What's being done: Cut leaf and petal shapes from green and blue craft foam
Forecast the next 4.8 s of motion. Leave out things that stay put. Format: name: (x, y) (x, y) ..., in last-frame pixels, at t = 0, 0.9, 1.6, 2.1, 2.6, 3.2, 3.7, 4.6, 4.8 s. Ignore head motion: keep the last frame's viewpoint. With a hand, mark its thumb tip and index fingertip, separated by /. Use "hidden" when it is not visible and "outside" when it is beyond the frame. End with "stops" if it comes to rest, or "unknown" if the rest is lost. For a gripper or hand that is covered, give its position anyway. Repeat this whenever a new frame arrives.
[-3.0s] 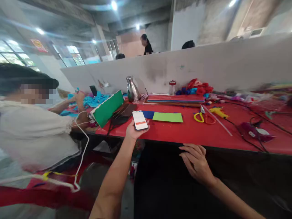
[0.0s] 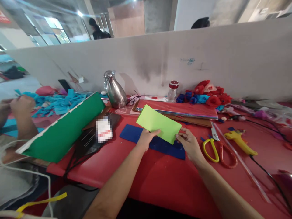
light green foam sheet: (159, 124) (152, 120) (149, 118) (151, 118) (149, 113) (154, 117) (155, 125) (148, 125) (152, 128)
scissors with yellow and red handles: (218, 148) (218, 148) (215, 144) (230, 156) (179, 161) (177, 162) (190, 161) (188, 189) (191, 190)
left hand: (162, 130)/(159, 127) (159, 128)/(153, 133) (156, 127)/(150, 128) (158, 127)/(153, 127) (150, 119)/(147, 121) (163, 124)/(158, 128) (142, 131)/(140, 131) (149, 133)/(145, 133) (152, 134)/(148, 133)
right hand: (175, 134)/(177, 129) (181, 135)/(180, 129) (214, 150)/(217, 143) (218, 157)/(219, 149) (174, 166)/(170, 153) (168, 165)/(169, 155) (182, 156)/(178, 154) (192, 187)/(174, 185) (193, 190)/(174, 182)

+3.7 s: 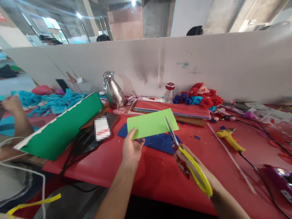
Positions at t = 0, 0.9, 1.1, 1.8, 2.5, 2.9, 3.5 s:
light green foam sheet: (152, 123) (145, 124) (149, 127) (151, 126) (148, 129) (148, 133) (154, 139)
scissors with yellow and red handles: (183, 155) (181, 180) (183, 181) (184, 179) (189, 184) (186, 187) (183, 176)
left hand: (139, 129)/(138, 129) (146, 131)/(142, 131) (149, 132)/(145, 132) (152, 134)/(148, 133) (150, 138)/(145, 136) (148, 137)/(144, 137) (155, 150)/(153, 143)
right hand: (176, 151)/(173, 151) (185, 178)/(169, 179) (185, 181)/(169, 176) (186, 174)/(175, 184) (192, 174)/(181, 198) (189, 178)/(178, 206) (187, 165)/(177, 191)

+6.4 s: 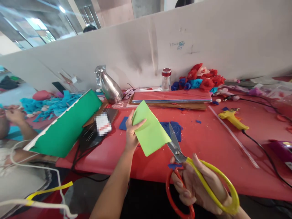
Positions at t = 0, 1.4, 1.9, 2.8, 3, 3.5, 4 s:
light green foam sheet: hidden (152, 127) (148, 116) (155, 107) (156, 107) (164, 113) (168, 114)
scissors with yellow and red handles: (185, 165) (175, 156) (199, 143) (196, 110) (193, 111) (199, 119) (199, 119)
right hand: (192, 153)/(182, 178) (180, 146)/(171, 162) (191, 132)/(190, 147) (195, 112)/(197, 107) (191, 114)/(192, 107) (177, 115)/(175, 114) (171, 118)/(173, 120)

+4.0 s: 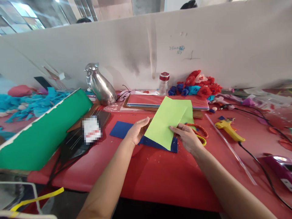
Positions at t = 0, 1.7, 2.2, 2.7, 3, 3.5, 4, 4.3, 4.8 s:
light green foam sheet: (165, 122) (132, 110) (133, 108) (143, 111) (141, 112) (140, 114) (140, 114) (137, 113) (145, 114)
scissors with yellow and red handles: (197, 133) hidden (172, 135) (172, 135) (174, 133) (172, 134) (171, 135) (172, 135) (178, 132)
left hand: (152, 119)/(156, 121) (139, 115)/(134, 117) (140, 113)/(137, 113) (148, 117)/(144, 118) (150, 117)/(146, 117) (149, 117)/(145, 118) (152, 117)/(148, 118) (150, 116)/(148, 118) (157, 120)/(156, 122)

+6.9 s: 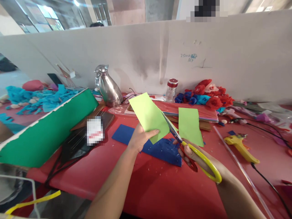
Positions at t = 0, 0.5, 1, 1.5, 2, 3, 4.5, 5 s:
light green foam sheet: (149, 117) (149, 115) (152, 117) (151, 119) (155, 122) (155, 123) (157, 123) (156, 125)
scissors with yellow and red handles: (186, 146) (187, 147) (185, 148) (181, 148) (182, 148) (184, 149) hidden (180, 151)
left hand: (162, 131)/(157, 122) (159, 129)/(154, 120) (151, 124)/(143, 110) (151, 121)/(143, 115) (158, 126)/(148, 111) (155, 124)/(141, 111) stops
right hand: (182, 146)/(177, 149) (181, 142)/(176, 149) (178, 145)/(181, 155) (173, 145)/(174, 153) unknown

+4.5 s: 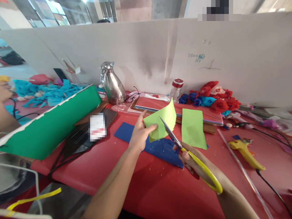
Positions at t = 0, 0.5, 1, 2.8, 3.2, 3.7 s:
light green foam sheet: (160, 122) (159, 125) (159, 131) (154, 126) stops
left hand: (159, 125)/(146, 110) (158, 124)/(145, 111) (164, 130)/(153, 114) (157, 124)/(156, 122) stops

